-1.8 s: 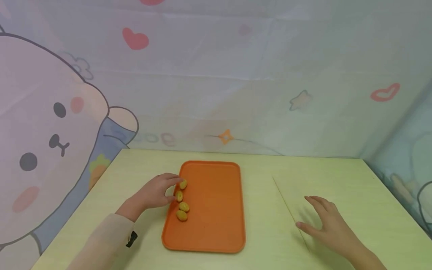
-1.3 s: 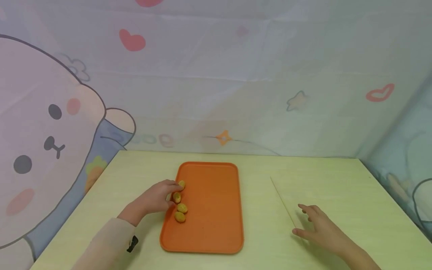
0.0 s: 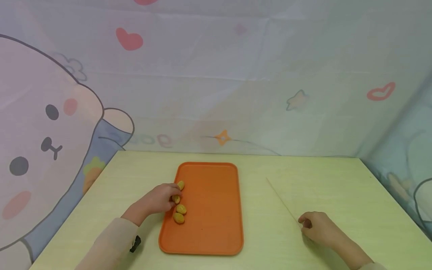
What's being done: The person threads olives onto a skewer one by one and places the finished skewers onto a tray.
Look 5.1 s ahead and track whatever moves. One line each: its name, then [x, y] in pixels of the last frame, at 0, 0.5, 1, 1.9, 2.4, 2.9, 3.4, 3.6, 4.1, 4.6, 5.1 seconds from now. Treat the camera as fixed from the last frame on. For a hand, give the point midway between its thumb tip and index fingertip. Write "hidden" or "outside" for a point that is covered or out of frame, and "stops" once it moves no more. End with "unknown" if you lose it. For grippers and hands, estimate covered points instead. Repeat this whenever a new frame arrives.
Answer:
thin wooden skewer: [289, 210] [287, 210] [280, 202] [264, 206] [259, 224] [256, 232] [256, 232] stops
yellow-green olive: [176, 199] [177, 198] [173, 193] [182, 200] [189, 217] [193, 226] [195, 226] [196, 226] [199, 226] stops
left hand: [179, 196] [180, 197] [178, 192] [187, 201] [193, 217] [197, 226] [199, 227] [200, 227] [204, 227] stops
right hand: [293, 221] [294, 221] [293, 211] [287, 212] [284, 225] [280, 229] [280, 230] [279, 231] [278, 232] stops

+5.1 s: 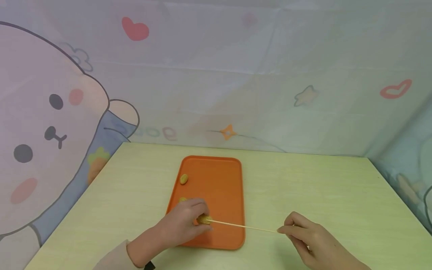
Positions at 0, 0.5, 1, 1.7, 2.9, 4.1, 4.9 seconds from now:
thin wooden skewer: [254, 229] [252, 229] [249, 228] [244, 226] [238, 226] [230, 224] [227, 223]
yellow-green olive: [205, 220] [207, 221] [208, 221] [212, 221] [224, 224] [232, 224] [235, 225]
left hand: [208, 222] [210, 223] [212, 223] [216, 222] [226, 224] [233, 224] [236, 224]
right hand: [278, 229] [276, 229] [272, 229] [267, 226] [259, 226] [252, 224] [247, 222]

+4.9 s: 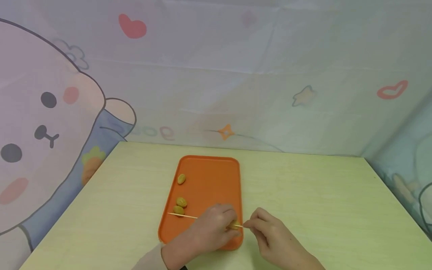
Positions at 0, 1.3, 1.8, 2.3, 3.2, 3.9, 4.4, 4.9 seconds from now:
thin wooden skewer: [225, 223] [257, 209] [276, 209] [278, 212] [279, 215] [275, 214] [266, 221] [261, 229]
yellow-green olive: [233, 225] [264, 211] [285, 212] [286, 215] [287, 217] [283, 217] [275, 223] [271, 229]
yellow-green olive: [178, 211] [178, 211] [178, 211] [178, 211] [178, 214] [181, 212] [190, 214] [195, 217]
left hand: [234, 224] [212, 203] [191, 205] [184, 209] [181, 213] [185, 210] [191, 213] [197, 217]
right hand: [245, 222] [277, 214] [295, 214] [297, 218] [297, 222] [294, 221] [286, 224] [283, 231]

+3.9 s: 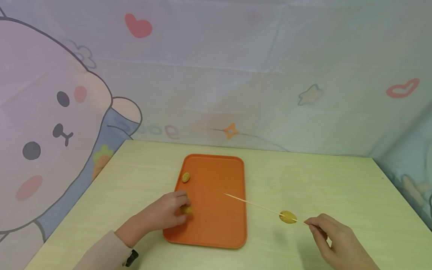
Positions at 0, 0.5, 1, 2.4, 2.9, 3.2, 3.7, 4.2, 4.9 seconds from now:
thin wooden skewer: [279, 214] [271, 220] [266, 228] [266, 230] [266, 230] [265, 231] [263, 229] [261, 227] [257, 225]
yellow-green olive: [288, 217] [280, 223] [276, 229] [276, 232] [275, 232] [275, 231] [273, 230] [271, 228] [267, 226]
yellow-green olive: [186, 210] [195, 212] [200, 215] [207, 220] [208, 220] [209, 221] [210, 221] [213, 220] [214, 219]
left hand: [189, 208] [196, 212] [201, 215] [209, 220] [211, 220] [212, 221] [214, 219] stops
right hand: [299, 221] [291, 224] [288, 231] [288, 232] [285, 231] [286, 232] [286, 232] [284, 230] [279, 227]

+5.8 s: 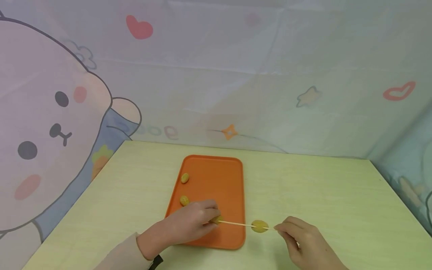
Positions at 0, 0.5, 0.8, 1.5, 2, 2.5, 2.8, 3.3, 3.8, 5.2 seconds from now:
thin wooden skewer: [250, 225] [247, 225] [246, 224] [244, 224] [241, 225] [238, 226] [236, 228] [235, 229] [237, 227] [278, 222]
yellow-green olive: [260, 226] [257, 225] [256, 225] [253, 224] [250, 226] [247, 227] [246, 228] [243, 229] [245, 228] [289, 225]
yellow-green olive: [217, 220] [218, 219] [221, 219] [223, 220] [226, 222] [227, 225] [228, 226] [231, 227] [231, 225] [270, 219]
left hand: [218, 219] [219, 219] [221, 219] [223, 219] [226, 220] [227, 223] [228, 224] [229, 226] [230, 224] [197, 200]
right hand: [269, 225] [268, 223] [268, 225] [266, 225] [263, 226] [259, 228] [257, 229] [255, 231] [257, 228] [302, 229]

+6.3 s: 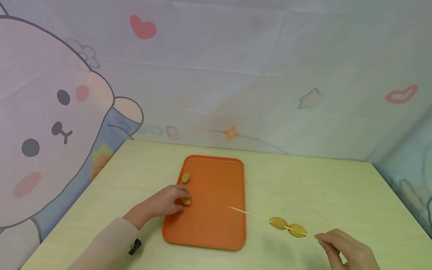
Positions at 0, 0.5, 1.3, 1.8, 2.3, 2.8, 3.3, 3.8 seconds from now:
thin wooden skewer: [286, 227] [287, 227] [277, 224] [270, 228] [267, 234] [265, 237] [264, 239] [261, 240]
yellow-green olive: [297, 230] [297, 231] [289, 226] [280, 230] [278, 235] [276, 238] [275, 240] [271, 241]
yellow-green olive: [278, 223] [279, 223] [270, 220] [261, 225] [259, 230] [257, 234] [256, 236] [253, 237]
yellow-green olive: [186, 201] [188, 199] [192, 199] [197, 211] [201, 221] [204, 227] [206, 230] [208, 233]
left hand: [188, 200] [191, 198] [195, 198] [200, 210] [204, 219] [207, 224] [210, 229] [212, 232]
right hand: [309, 236] [309, 235] [301, 230] [293, 232] [291, 237] [285, 237] [287, 241] [284, 240]

